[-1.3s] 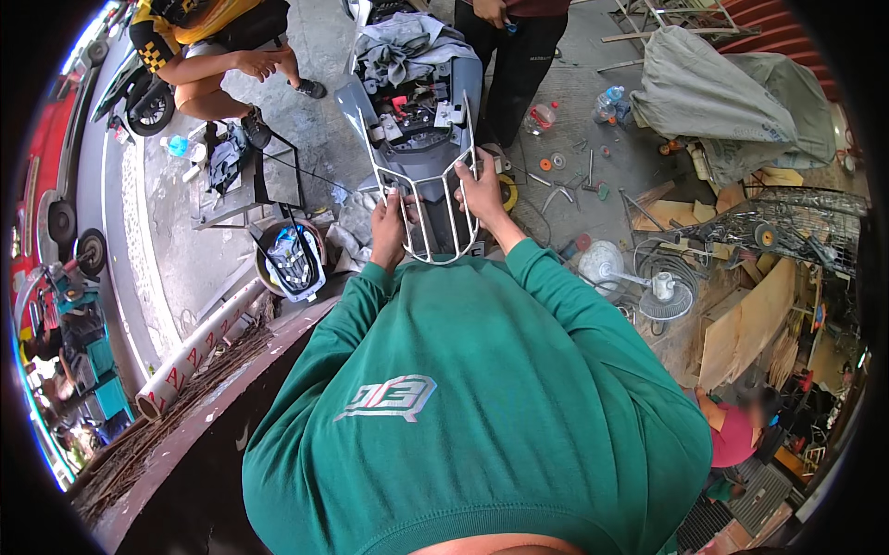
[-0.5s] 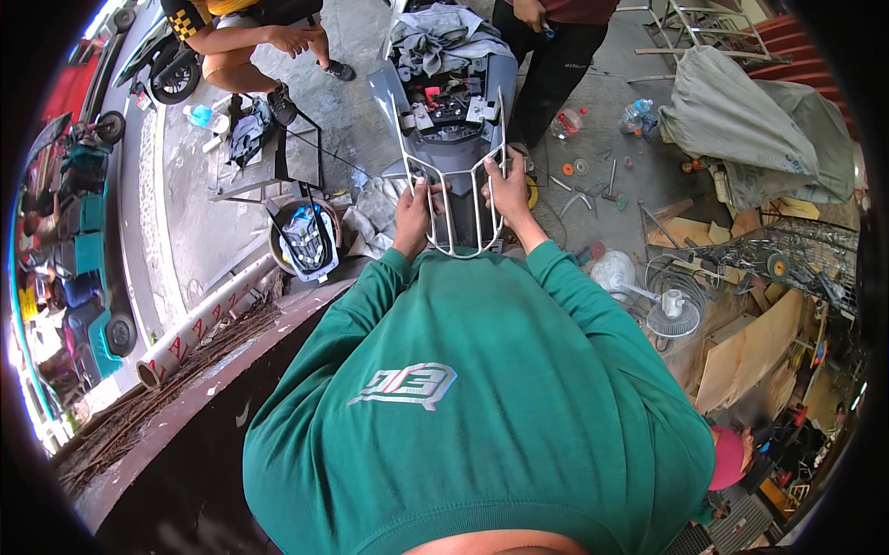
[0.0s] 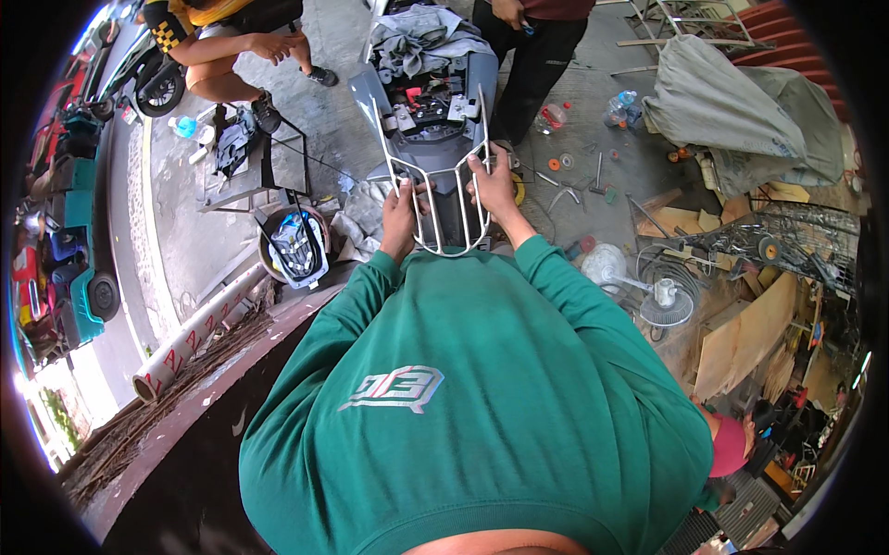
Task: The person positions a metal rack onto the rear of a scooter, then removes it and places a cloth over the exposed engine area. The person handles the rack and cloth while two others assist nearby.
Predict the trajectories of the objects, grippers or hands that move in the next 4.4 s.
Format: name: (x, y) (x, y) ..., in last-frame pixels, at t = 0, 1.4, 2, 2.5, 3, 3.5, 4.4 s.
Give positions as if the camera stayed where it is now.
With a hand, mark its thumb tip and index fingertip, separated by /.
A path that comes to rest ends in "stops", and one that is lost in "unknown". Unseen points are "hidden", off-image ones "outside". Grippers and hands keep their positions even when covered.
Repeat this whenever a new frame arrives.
chrome tubular luggage rack: (443, 193) (444, 191) (445, 190) (445, 191) (443, 192) (464, 197) (584, 285)
left hand: (405, 181)/(421, 189) (406, 179)/(428, 187) (405, 180)/(423, 189) (406, 180)/(424, 187) (405, 183)/(421, 186) (426, 192)/(435, 189) (420, 20)/(450, 20)
right hand: (468, 157)/(483, 145) (469, 169)/(484, 144) (469, 168)/(483, 143) (469, 168)/(483, 143) (468, 168)/(486, 139) (505, 156)/(499, 170) (592, 261)/(596, 270)

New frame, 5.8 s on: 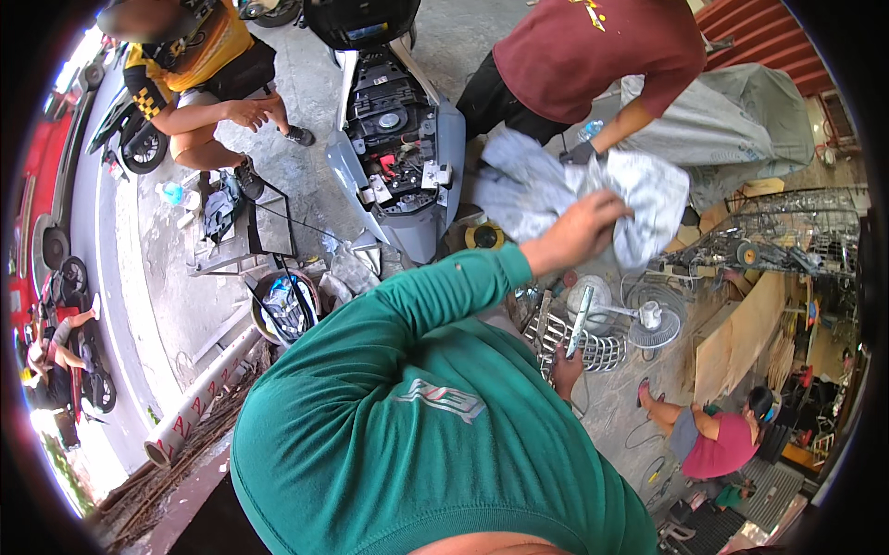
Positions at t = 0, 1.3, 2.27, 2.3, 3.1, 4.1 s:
light grey cloth: (576, 194) (550, 328) (557, 328) (557, 328) (557, 338) (556, 316)
dark grey scooter seat: (361, 19) (395, 147) (389, 137) (389, 138) (383, 134) (383, 134)
left hand: (604, 230)/(626, 216) (424, 230)/(418, 223) (441, 183)/(422, 159) (445, 191)/(426, 162) (422, 205)/(439, 193) (417, 207)/(432, 191)
right hand: (559, 345)/(562, 351) (563, 336)/(576, 343) (560, 332)/(573, 345) (559, 332)/(571, 345) (555, 338)/(566, 347) (548, 325)/(565, 334)

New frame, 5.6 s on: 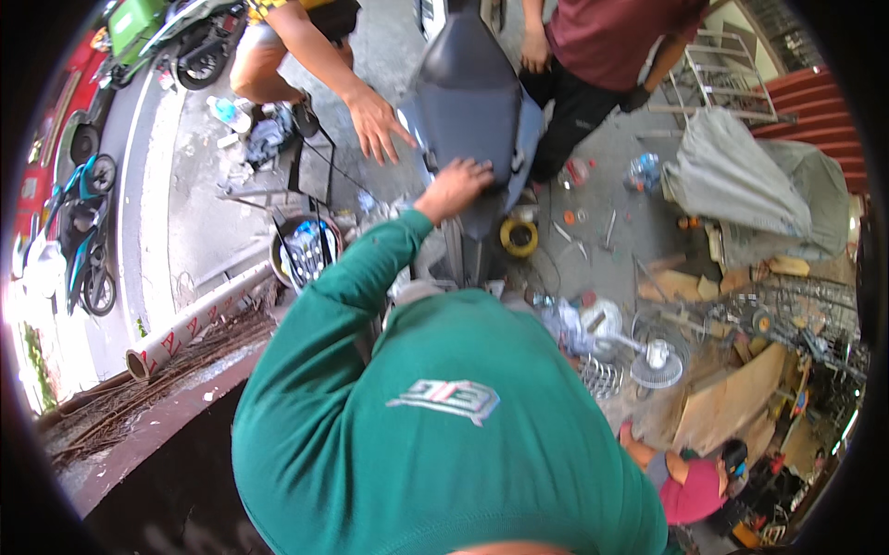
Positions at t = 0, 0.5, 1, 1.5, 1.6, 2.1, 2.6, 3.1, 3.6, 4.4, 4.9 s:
chrome tubular luggage rack: (556, 340) (560, 344) (532, 373) (530, 373) (532, 365) (556, 338) (554, 337) (555, 356) (585, 360) (574, 348) (573, 350)
light grey cloth: (563, 323) (560, 326) (540, 348) (543, 357) (543, 350) (565, 321) (560, 317) (567, 327) (603, 304) (599, 312) (587, 302)
left hand: (475, 192)/(489, 177) (230, 250)/(202, 162) unknown
right hand: (559, 335)/(572, 346) (564, 335)/(575, 344) (550, 362)/(553, 377) (539, 369)/(547, 386) (547, 360)/(555, 376) (560, 332)/(576, 344) (555, 336)/(567, 343) (561, 344)/(576, 349) (604, 329)/(617, 317) (584, 330)/(607, 309) (590, 335)/(608, 314)

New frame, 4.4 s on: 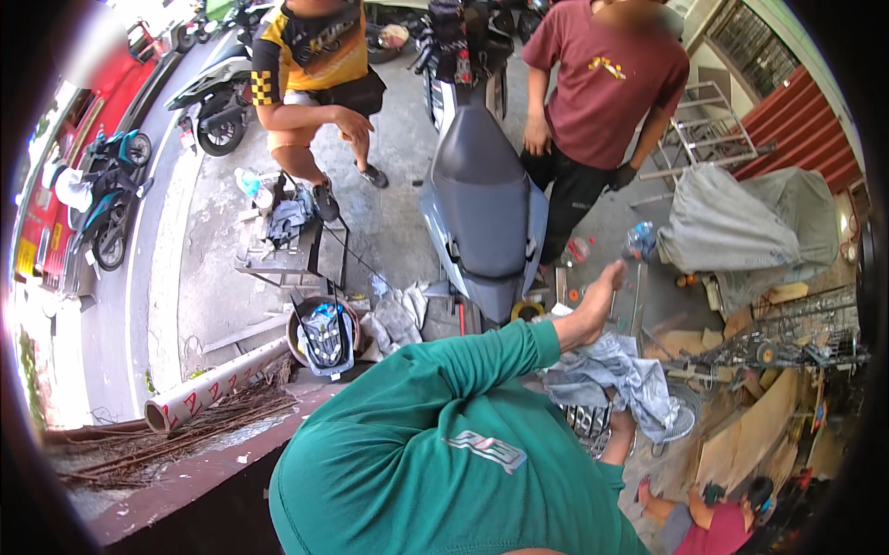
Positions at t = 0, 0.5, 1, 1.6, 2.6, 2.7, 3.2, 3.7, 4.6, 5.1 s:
chrome tubular luggage rack: (590, 413) (590, 415) (556, 362) (517, 341) (601, 423) (599, 417) (592, 423) (612, 423) (598, 444) (636, 416)
light grey cloth: (611, 377) (600, 370) (561, 326) (524, 312) (598, 386) (596, 381) (591, 342) (568, 325) (579, 308) (601, 302)
left hand: (615, 261)/(624, 262) (563, 276)/(552, 260) (497, 324)/(487, 306) (473, 296)/(468, 286) (568, 346)/(568, 315) (579, 389)/(588, 346) (566, 358)/(569, 344) (560, 333)/(558, 326) (580, 321)/(566, 316) (592, 320)/(584, 310)
right hand: (599, 395)/(618, 374) (605, 399)/(620, 378) (596, 316)/(584, 305) (574, 306)/(555, 302) (604, 395)/(623, 385) (598, 390)/(617, 379) (603, 403)/(631, 391) (629, 404)/(640, 406) (619, 444)/(630, 444) (656, 397)/(667, 393)

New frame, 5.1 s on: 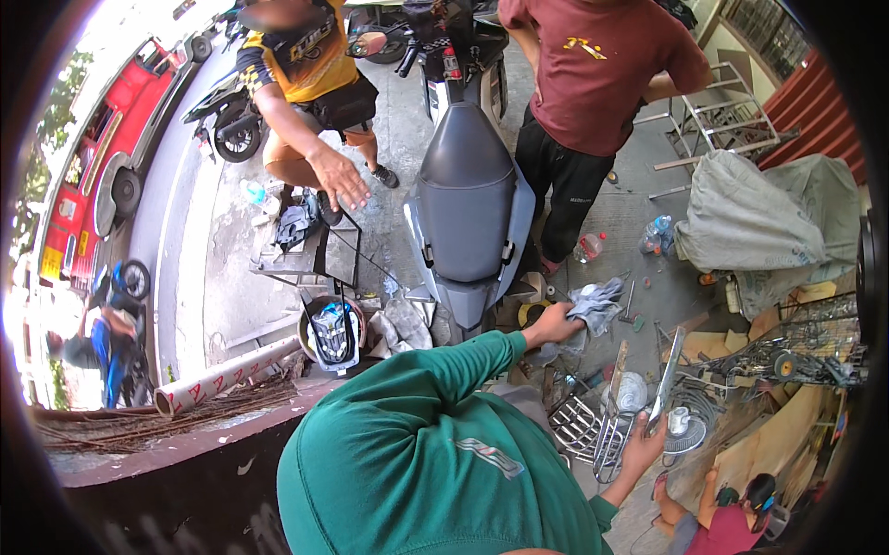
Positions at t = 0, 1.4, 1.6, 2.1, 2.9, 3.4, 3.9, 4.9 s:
chrome tubular luggage rack: (622, 433) (623, 450) (623, 448) (603, 423) (594, 413) (598, 415) (497, 337) (467, 327)
light grey cloth: (594, 307) (573, 355) (568, 359) hidden hidden hidden hidden hidden
left hand: (582, 326)/(576, 314) (580, 371)/(570, 370) (576, 378)/(570, 375) (418, 276)/(411, 240) (497, 264)/(502, 237) (505, 369)/(514, 344) (443, 297)/(454, 294) (429, 291)/(431, 303)
right hand: (645, 414)/(661, 410) (652, 444)/(675, 438) (652, 441)/(675, 434) (630, 410)/(655, 403) (620, 397)/(649, 387) (622, 403)/(650, 390) (548, 313)/(542, 311) (510, 296)/(500, 307)

